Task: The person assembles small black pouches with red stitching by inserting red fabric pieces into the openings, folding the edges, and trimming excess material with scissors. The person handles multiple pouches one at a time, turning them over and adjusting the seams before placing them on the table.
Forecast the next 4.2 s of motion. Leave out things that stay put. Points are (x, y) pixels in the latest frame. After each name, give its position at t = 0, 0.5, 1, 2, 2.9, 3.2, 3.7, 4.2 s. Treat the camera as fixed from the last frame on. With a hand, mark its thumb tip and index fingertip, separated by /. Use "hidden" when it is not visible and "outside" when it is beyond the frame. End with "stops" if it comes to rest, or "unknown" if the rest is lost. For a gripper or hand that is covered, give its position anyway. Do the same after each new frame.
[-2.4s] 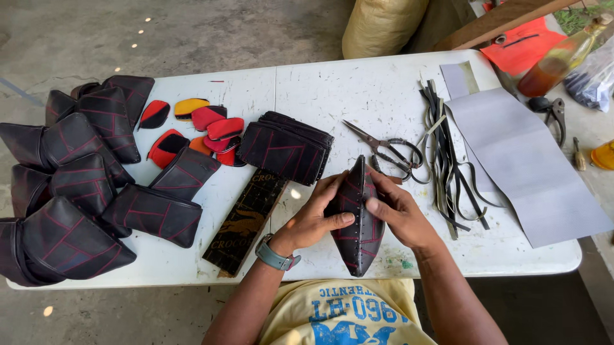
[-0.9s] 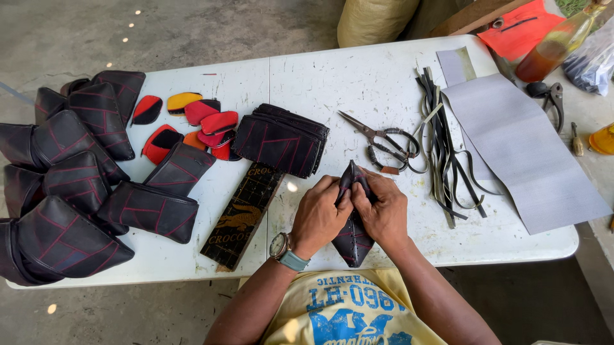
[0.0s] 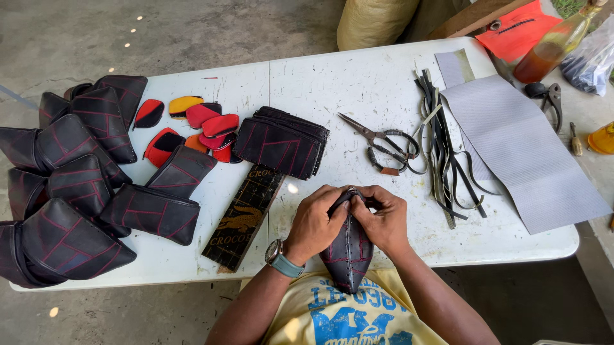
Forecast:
black pouch with red stitching: (347, 244) (346, 246) (334, 216) (347, 210) (348, 204) (349, 196) (354, 200) (352, 203)
left hand: (347, 204)/(349, 188) (346, 206)/(347, 185) (331, 203)/(332, 206) (347, 199)/(331, 200) (345, 201)/(339, 196) (346, 195)/(328, 196) (354, 209)/(345, 197) (349, 209)/(335, 202)
right hand: (355, 199)/(353, 190) (353, 197)/(350, 189) (375, 250)/(373, 174) (353, 200)/(379, 203) (361, 200)/(370, 203) (360, 197)/(373, 199) (367, 193)/(370, 199) (368, 203)/(361, 176)

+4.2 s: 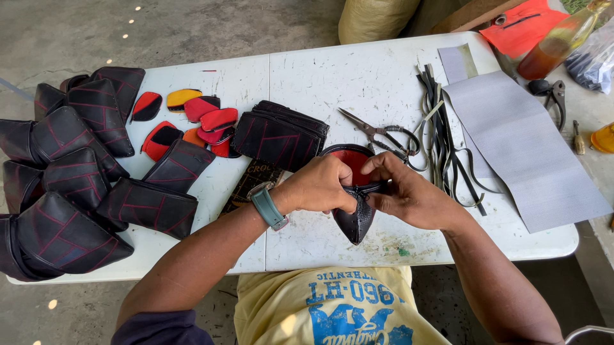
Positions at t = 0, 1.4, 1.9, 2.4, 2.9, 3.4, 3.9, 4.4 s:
black pouch with red stitching: (353, 201) (350, 181) (362, 169) (346, 188) (359, 189) (351, 182) (347, 186) (339, 196)
left hand: (350, 207)/(336, 200) (357, 206)/(352, 164) (345, 165)/(353, 161) (356, 243)/(359, 229) (354, 168)/(352, 149) (334, 177)/(321, 147) (355, 212)/(338, 171) (329, 199)/(329, 177)
right hand: (369, 201)/(363, 175) (359, 174)/(366, 159) (403, 153)/(409, 133) (365, 179)/(363, 166) (365, 169)/(361, 156) (373, 156)/(373, 149) (362, 187)/(373, 157) (348, 211)/(344, 185)

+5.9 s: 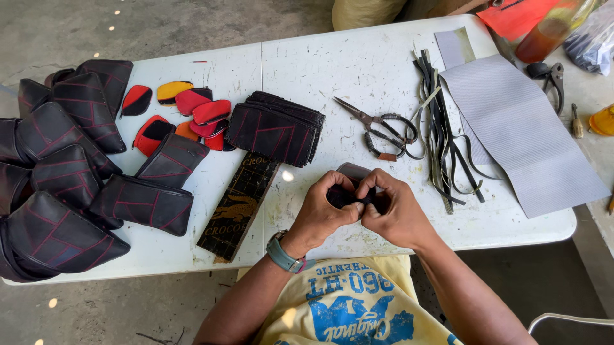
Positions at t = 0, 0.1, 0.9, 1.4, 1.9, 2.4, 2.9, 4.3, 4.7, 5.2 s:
black pouch with red stitching: (347, 189) (343, 193) (338, 194) (340, 191) (341, 185) (342, 187) (341, 187) (307, 186) (305, 177) (320, 185)
left hand: (360, 209)/(352, 191) (356, 205)/(348, 189) (349, 212)/(344, 189) (354, 214)/(347, 190) (327, 195)/(331, 175) (339, 211)/(354, 185) (347, 213)/(354, 189) (337, 203)/(336, 186) (312, 192)/(318, 168) (349, 208)/(343, 187)
right hand: (368, 211)/(363, 199) (369, 205)/(362, 193) (364, 210)/(356, 195) (364, 214)/(359, 198) (364, 192)/(364, 178) (370, 207)/(368, 187) (372, 214)/(368, 194) (357, 186)/(362, 180) (341, 199)/(346, 164) (353, 201)/(362, 177)

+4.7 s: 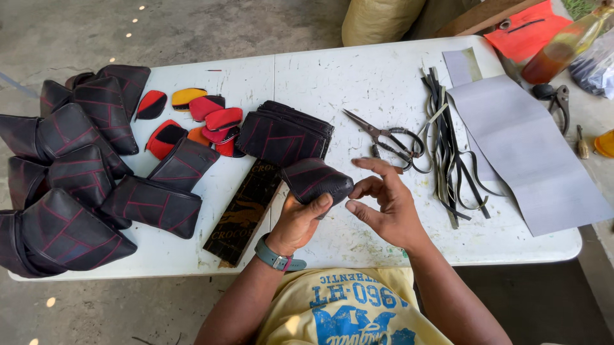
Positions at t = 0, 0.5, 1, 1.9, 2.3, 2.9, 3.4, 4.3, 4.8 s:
black pouch with red stitching: (316, 181) (330, 190) (330, 196) (329, 205) (330, 240) (353, 254) (331, 216) (361, 178) (370, 180)
thin black leather strip: hidden hidden hidden hidden (439, 144) (398, 224) (411, 180) (412, 182) (406, 183)
left hand: (322, 197)/(329, 174) (357, 214)/(352, 193) (358, 227)/(349, 218) (358, 233)/(345, 225) (330, 215)/(330, 196) (379, 217)/(378, 215) (328, 168)/(336, 161) (352, 186)/(350, 172) (347, 175)/(367, 169)
right hand: (351, 204)/(357, 170) (362, 207)/(372, 184) (353, 220)/(353, 211) (399, 184)/(408, 183) (421, 168)/(425, 167) (400, 213)/(395, 209) (470, 197)/(471, 213) (403, 183)/(402, 178) (390, 189)/(396, 181)

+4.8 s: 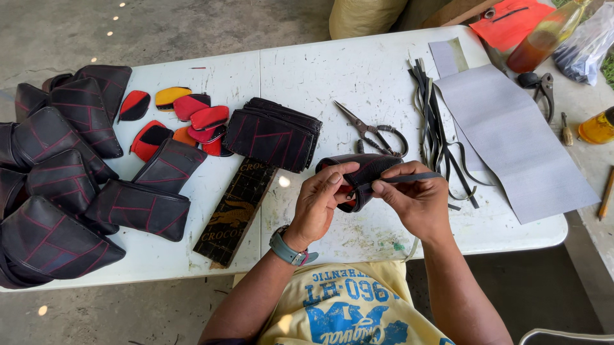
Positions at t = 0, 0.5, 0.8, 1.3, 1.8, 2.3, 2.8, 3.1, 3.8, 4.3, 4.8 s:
black pouch with red stitching: (359, 177) (359, 178) (356, 174) (350, 185) (348, 184) (342, 184) (337, 184) (332, 187) (344, 191) (335, 197) (333, 188)
thin black leather strip: (395, 179) (394, 180) (392, 179) (395, 172) (394, 172) (387, 174) (389, 171) (387, 176) (383, 206) (377, 208) (374, 195)
left hand: (335, 174)/(355, 166) (337, 176)/(358, 167) (362, 191)/(358, 168) (343, 198)/(343, 180) (352, 195)/(344, 182) (353, 197)/(333, 176) (349, 192)/(331, 174) (343, 199)/(325, 185) (304, 231)/(295, 209) (293, 235)/(284, 214) (299, 228)/(290, 206)
right hand: (379, 186)/(385, 178) (375, 187)/(383, 178) (375, 187)/(382, 178) (388, 174)/(390, 169) (389, 173)/(390, 169) (377, 176)/(379, 174) (401, 167)/(402, 161) (406, 169)/(407, 163) (370, 212)/(376, 205) (354, 217)/(362, 209) (350, 207)/(359, 200)

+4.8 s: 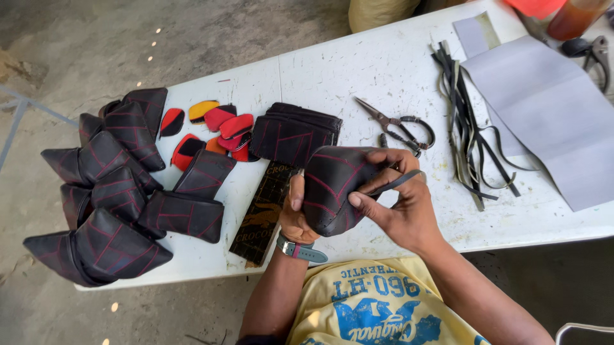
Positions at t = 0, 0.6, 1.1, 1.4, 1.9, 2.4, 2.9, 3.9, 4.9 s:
black pouch with red stitching: (338, 187) (358, 187) (357, 190) (356, 188) (353, 190) (348, 191) (339, 197) (364, 188) (367, 206)
thin black leather strip: (379, 190) (391, 185) (396, 175) (397, 171) (396, 166) (399, 158) (394, 165) (387, 191) (382, 214)
left hand: (308, 228)/(299, 208) (340, 217)/(345, 167) (332, 232)/(333, 170) (334, 230)/(331, 170) (332, 232)/(331, 170) (319, 237)/(321, 176) (309, 247)/(310, 186) (377, 219)/(361, 183) (374, 245)/(353, 221)
right hand: (356, 204)/(364, 197) (369, 198)/(373, 191) (394, 174)/(398, 168) (398, 167)/(401, 161) (390, 167)/(393, 159) (414, 150)/(414, 144) (417, 145)/(417, 144) (385, 186)/(382, 189) (404, 200)/(408, 197)

